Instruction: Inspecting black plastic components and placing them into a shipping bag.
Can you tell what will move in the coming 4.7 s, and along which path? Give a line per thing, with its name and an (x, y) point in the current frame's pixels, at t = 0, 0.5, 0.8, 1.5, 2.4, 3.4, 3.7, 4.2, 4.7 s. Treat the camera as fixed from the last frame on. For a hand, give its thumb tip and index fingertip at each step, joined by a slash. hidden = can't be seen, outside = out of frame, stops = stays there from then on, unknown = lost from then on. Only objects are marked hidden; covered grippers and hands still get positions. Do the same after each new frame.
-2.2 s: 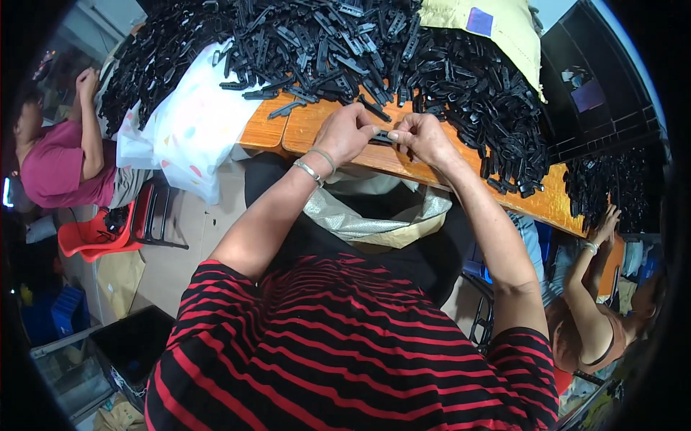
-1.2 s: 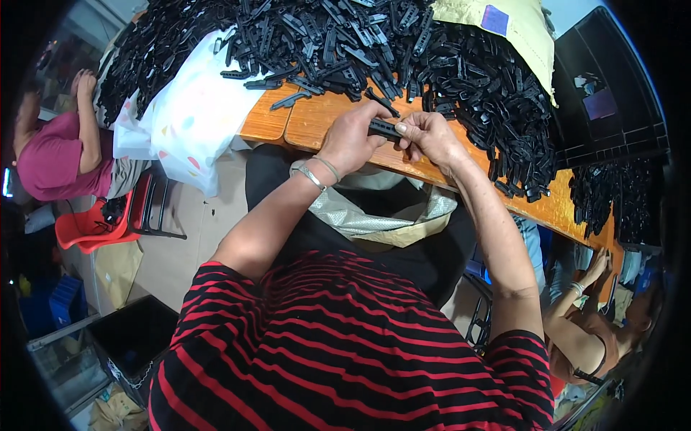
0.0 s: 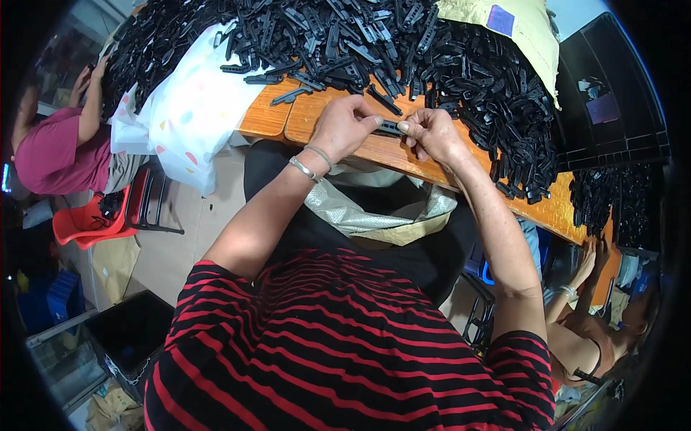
black slotted plastic strip: (389, 126) (386, 125) (385, 124) (387, 125) (396, 161) hidden hidden hidden hidden
black plastic clip body: (389, 133) (386, 131) (385, 130) (388, 130) (403, 153) (398, 139) stops
black slotted plastic strip: (384, 100) (384, 100) (384, 100) (384, 100) (384, 100) (390, 114) (409, 122) (407, 137) (402, 136)
left hand: (377, 119)/(371, 120) (375, 118)/(366, 119) (375, 118)/(366, 118) (372, 114)/(368, 111) (394, 162)/(395, 145) (382, 113)/(381, 105) (401, 117)/(395, 112) (400, 126)/(389, 122) (393, 130)/(382, 126)
right hand: (398, 121)/(405, 133) (394, 121)/(404, 130) (392, 121)/(405, 130) (391, 123)/(404, 133) (412, 167)/(412, 147) (408, 145)/(411, 133) (417, 117)/(420, 115) (416, 137)/(418, 143) (410, 138)/(420, 145)

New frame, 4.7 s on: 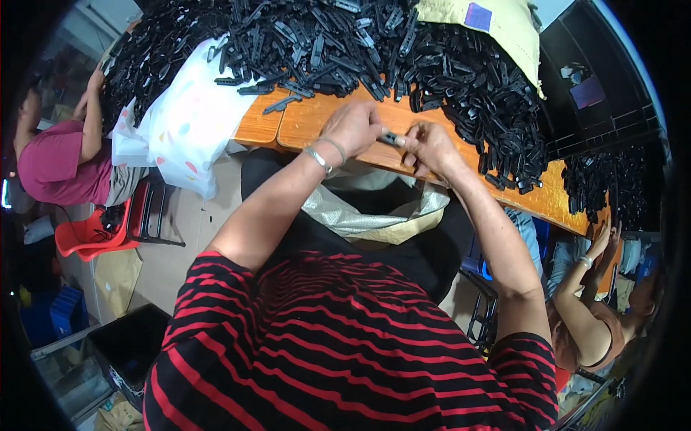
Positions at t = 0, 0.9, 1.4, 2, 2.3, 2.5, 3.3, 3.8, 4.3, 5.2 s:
dark grey slotted plastic strip: (282, 103) (331, 119) (340, 111) hidden hidden hidden hidden hidden hidden hidden
black plastic clip body: hidden (398, 118) (360, 153) hidden hidden hidden hidden hidden hidden (354, 203)
white woven sack: (374, 208) (374, 208) (374, 208) (366, 214) (368, 215) (367, 216) (361, 215) (346, 229) (349, 250) (364, 216)
left hand: (382, 132)/(371, 129) (330, 126)/(330, 112) (341, 114)/(331, 108) (312, 191)/(303, 172) (317, 184)/(300, 166) (314, 186)/(301, 174) (317, 181)/(316, 173) (328, 198)/(324, 183) (334, 222)/(334, 205) (308, 174)/(303, 161)
right hand: (398, 140)/(409, 145) (408, 123)/(410, 119) (371, 151)/(373, 147) (348, 242)/(351, 237) (345, 250)/(346, 256) (344, 249)/(342, 255) (358, 231)/(364, 235) (326, 225)/(332, 228) (312, 214)/(317, 216) (363, 207)/(365, 200)

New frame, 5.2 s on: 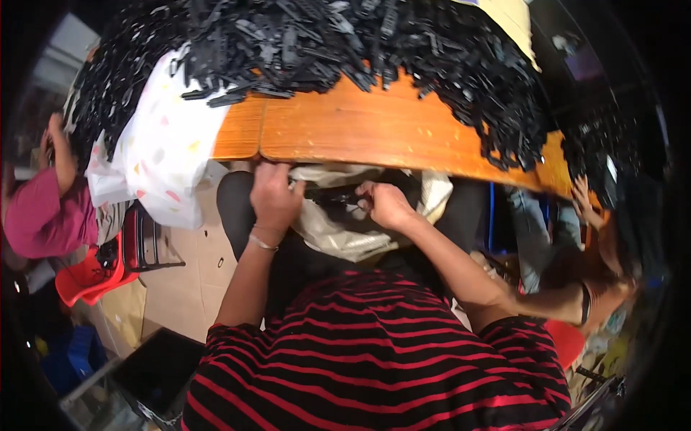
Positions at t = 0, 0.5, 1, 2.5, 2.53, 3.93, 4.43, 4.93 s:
black plastic clip body: (351, 199) (360, 179) (361, 141) (359, 125) (361, 124) hidden hidden hidden
pile of black plastic clips: (480, 86) (480, 86) (480, 86) (480, 86) (480, 86) (479, 80) (477, 74) (471, 68)
left hand: (298, 179)/(291, 165) (354, 185)/(354, 179) (348, 137)/(344, 133) (347, 116)/(343, 115) (347, 112)/(342, 112) (339, 201)/(336, 188) (341, 206)/(338, 194) (342, 207)/(340, 197)
right hand: (361, 203)/(361, 194) (362, 195)/(368, 174) (368, 147)/(368, 137) (377, 120)/(375, 125) (376, 118)/(376, 122) (518, 165)/(537, 160) (476, 128)/(512, 124) (448, 109)/(485, 101)

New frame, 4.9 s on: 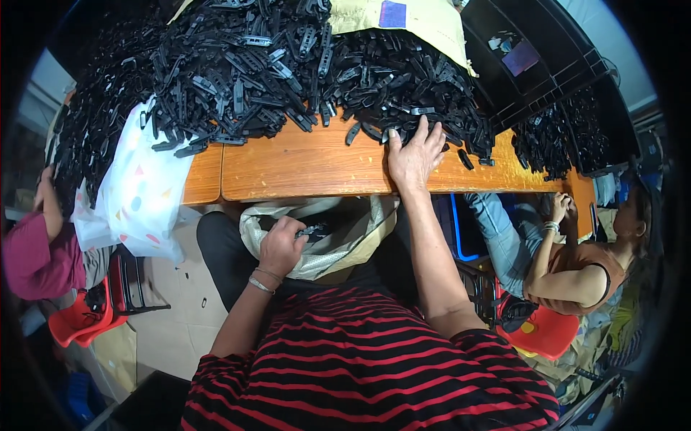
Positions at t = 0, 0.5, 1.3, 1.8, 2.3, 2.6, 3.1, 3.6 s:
black slotted plastic strip: hidden hidden (258, 151) (278, 154) (277, 160) (276, 164) (290, 160) (306, 160)
black plastic clip body: hidden hidden hidden (363, 140) (330, 164) (326, 171) (305, 165) (307, 167)
left hand: (305, 237)/(302, 228) (292, 184)/(294, 178) (251, 154)/(250, 144) (272, 161)/(269, 152) (274, 170)/(267, 166) (271, 173)/(266, 158) (286, 170)/(282, 154) (296, 150)/(293, 151)
right hand: (393, 132)/(428, 117) (379, 123)/(415, 108) (370, 148)/(373, 133) (365, 144)/(365, 127) (322, 170)/(330, 152) (339, 166)/(327, 151) (308, 158)/(310, 140) (316, 155)/(321, 161)

